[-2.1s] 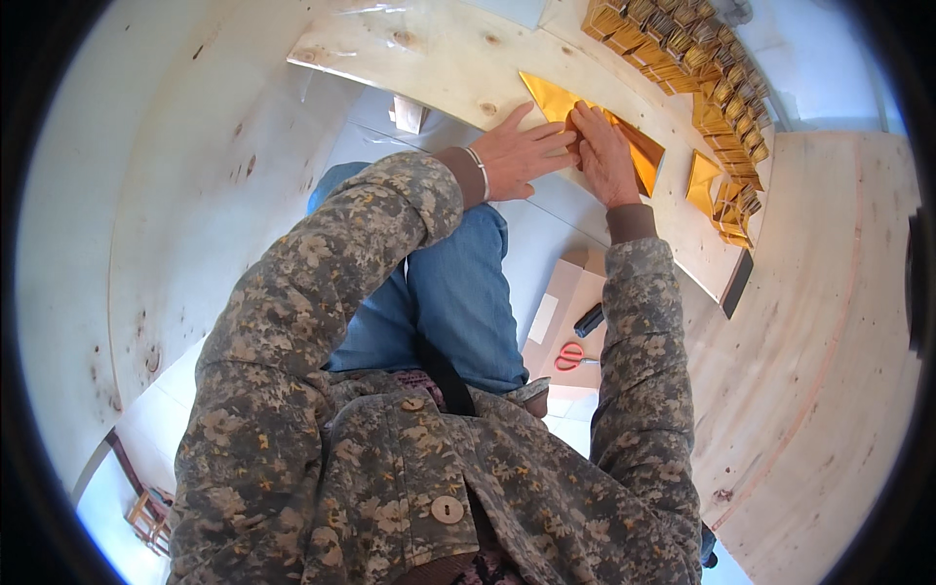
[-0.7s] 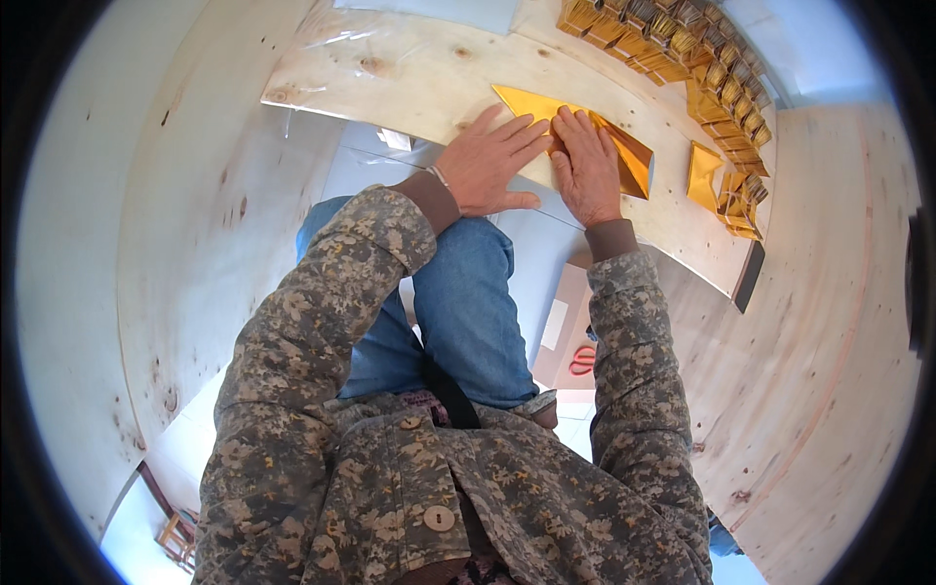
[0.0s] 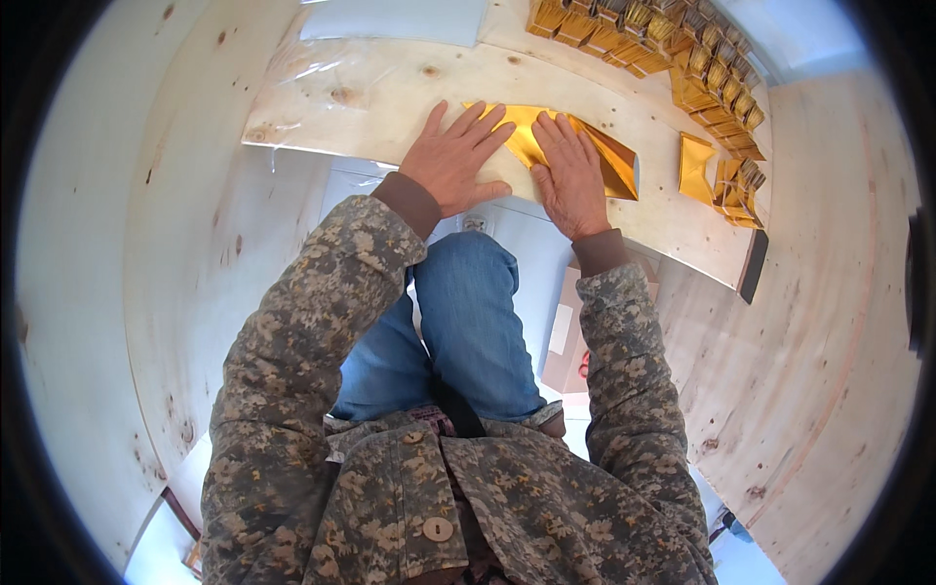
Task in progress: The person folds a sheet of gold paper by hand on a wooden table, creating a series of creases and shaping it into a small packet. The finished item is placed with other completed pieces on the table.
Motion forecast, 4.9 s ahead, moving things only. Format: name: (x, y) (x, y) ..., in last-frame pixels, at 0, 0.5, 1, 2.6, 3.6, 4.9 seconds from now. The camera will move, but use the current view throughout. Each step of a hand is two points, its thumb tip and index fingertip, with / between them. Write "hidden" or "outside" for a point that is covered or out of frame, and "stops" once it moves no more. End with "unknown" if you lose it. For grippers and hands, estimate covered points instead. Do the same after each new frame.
gold foil paper sheet: (547, 142) (559, 151) (545, 155) (530, 146) stops
left hand: (504, 188)/(508, 123) (510, 180)/(505, 126) (499, 157)/(496, 121) (495, 165)/(520, 133) (491, 159)/(494, 140) (503, 165)/(516, 127)
right hand: (536, 163)/(536, 124) (675, 158)/(667, 156) (604, 177)/(614, 176) (598, 183)/(590, 163) (594, 166)/(563, 134) (555, 180)/(561, 147)

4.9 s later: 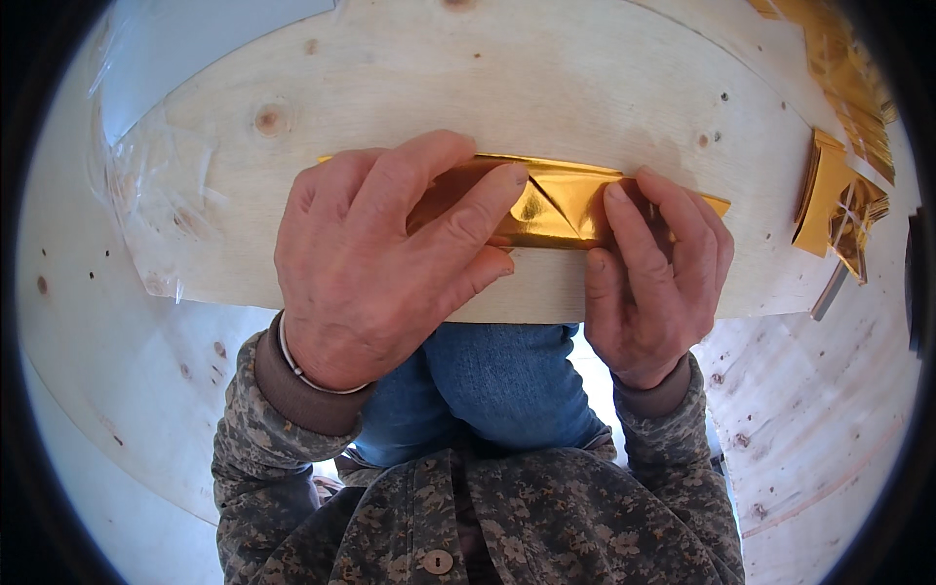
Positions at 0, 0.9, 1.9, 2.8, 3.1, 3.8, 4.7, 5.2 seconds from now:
gold foil paper sheet: (532, 202) (531, 205) (533, 209) (534, 211) (534, 210) (533, 210) (541, 189) (549, 185)
left hand: (487, 258)/(503, 173) (447, 248)/(496, 183) (444, 241)/(509, 189) (428, 248)/(507, 184) (424, 254)/(504, 188) (422, 245)/(504, 185) (468, 215)/(522, 160) (491, 198)/(542, 136)
right hand: (593, 248)/(608, 193) (591, 250)/(595, 201) (588, 249)/(590, 200) (588, 249)/(592, 198) (591, 249)/(590, 196) (589, 250)/(590, 197) (527, 304)/(585, 176) (512, 301)/(586, 156)

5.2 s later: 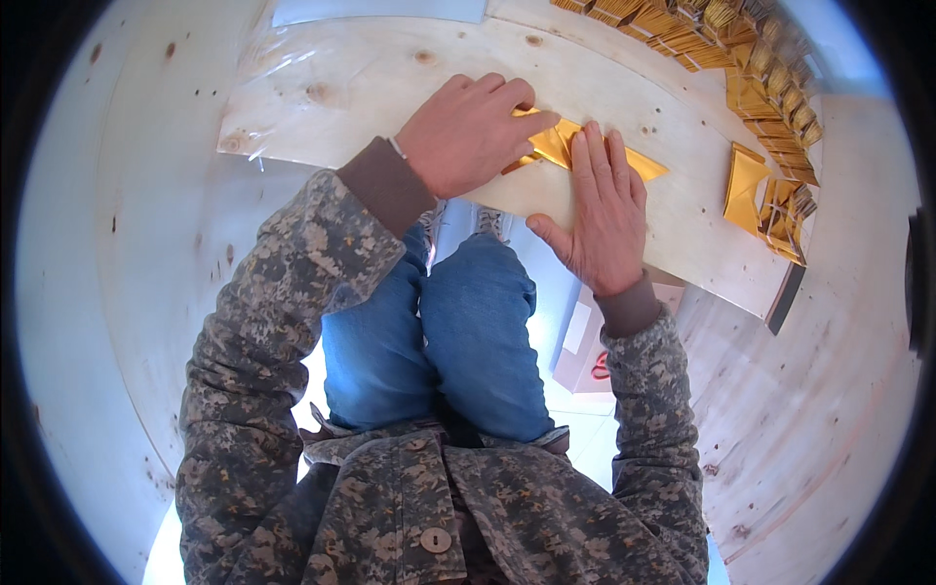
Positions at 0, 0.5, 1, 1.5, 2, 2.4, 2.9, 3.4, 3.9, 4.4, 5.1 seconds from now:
gold foil paper sheet: (557, 143) (558, 132) (557, 131) (560, 131) (562, 134) (562, 135) (568, 134) (552, 132) (545, 128) (544, 133) (544, 139)
left hand: (521, 150)/(558, 115) (601, 254)/(606, 163) (545, 207)/(519, 124) (566, 193)/(569, 111) (560, 196)/(562, 113) (564, 200)/(564, 118) (558, 196)/(562, 118) (527, 188)/(525, 118) (498, 215)/(520, 161) (486, 214)/(532, 160) (486, 215)/(529, 166)
right hand: (524, 216)/(579, 136) (552, 190)/(579, 125) (535, 204)/(585, 125) (537, 206)/(583, 125) (535, 210)/(576, 134) (537, 214)/(559, 142) (547, 219)/(588, 149) (552, 188)/(590, 136) (553, 143)/(563, 93) (544, 153)/(561, 101) (542, 156)/(560, 101)

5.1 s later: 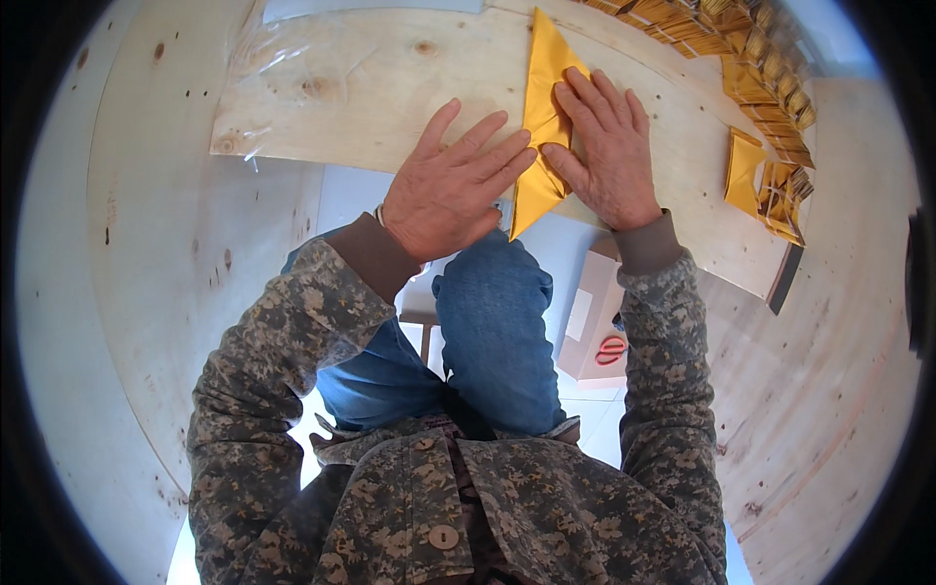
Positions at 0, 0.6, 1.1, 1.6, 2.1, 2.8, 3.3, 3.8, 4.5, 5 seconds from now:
left hand: (490, 205)/(534, 154) (489, 202)/(535, 173) (488, 206)/(540, 165) (494, 200)/(539, 163) (494, 198)/(539, 163) (500, 197)/(539, 170) stops
right hand: (545, 144)/(561, 89) (545, 144)/(562, 87) (548, 138)/(562, 86) (557, 132)/(562, 87) (540, 129)/(561, 87) (529, 129)/(559, 90) (543, 134)/(560, 86) stops

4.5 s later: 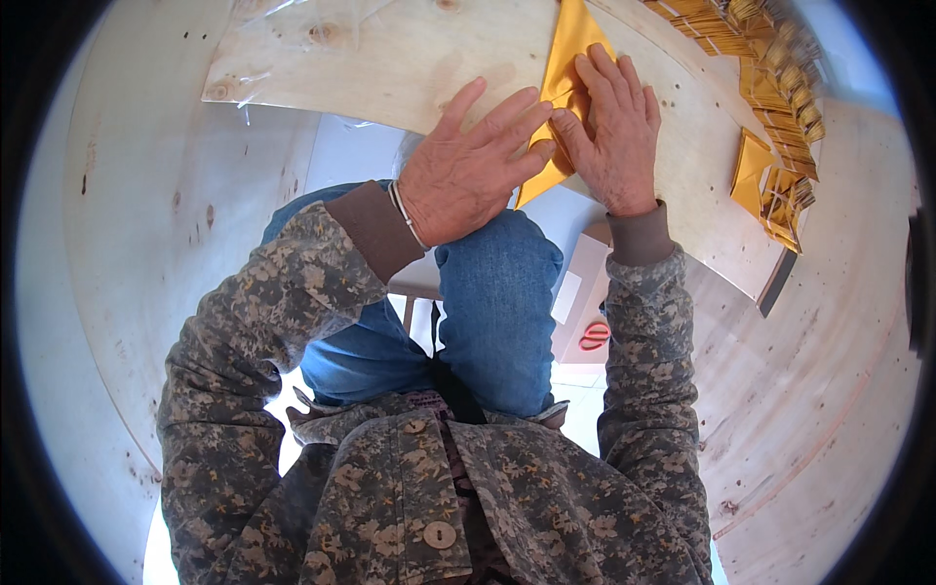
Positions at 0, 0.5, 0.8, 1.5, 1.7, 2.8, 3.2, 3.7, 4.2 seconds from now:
gold foil paper sheet: (565, 98) (563, 99) (561, 100) (564, 99) (563, 99) (568, 105) (569, 100) (571, 84) (577, 76)
left hand: (512, 172)/(541, 148) (507, 183)/(545, 147) (503, 185)/(547, 146) (502, 179)/(552, 130) (499, 174)/(548, 129) (521, 161)/(539, 130) (525, 155)/(541, 128) (530, 141)/(533, 127) (543, 122)/(546, 101)
right hand: (554, 108)/(579, 60) (556, 111)/(580, 61) (552, 110)/(579, 60) (555, 109)/(579, 59) (555, 110)/(579, 60) (607, 146)/(611, 100) (563, 188)/(578, 145) (580, 156)/(587, 141) (578, 137)/(591, 116)

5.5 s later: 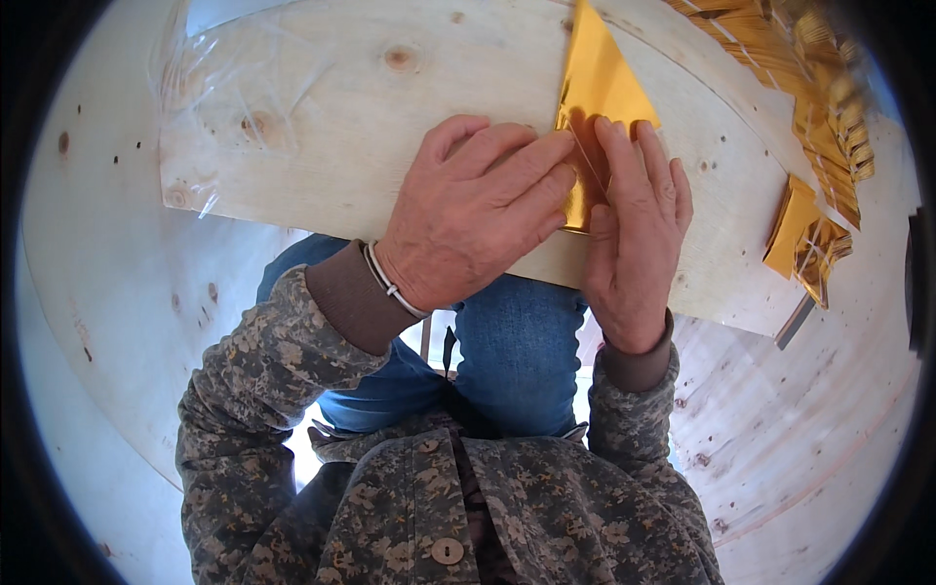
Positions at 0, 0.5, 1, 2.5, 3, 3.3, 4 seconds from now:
gold foil paper sheet: (594, 129) (591, 129) (590, 129) (590, 143) (583, 152) (584, 149) (590, 138)
left hand: (538, 209)/(561, 169) (539, 213)/(561, 169) (540, 210)/(561, 162) (509, 177)/(558, 154) (507, 177)/(548, 154) (516, 178)/(556, 155) (520, 175)/(559, 154)

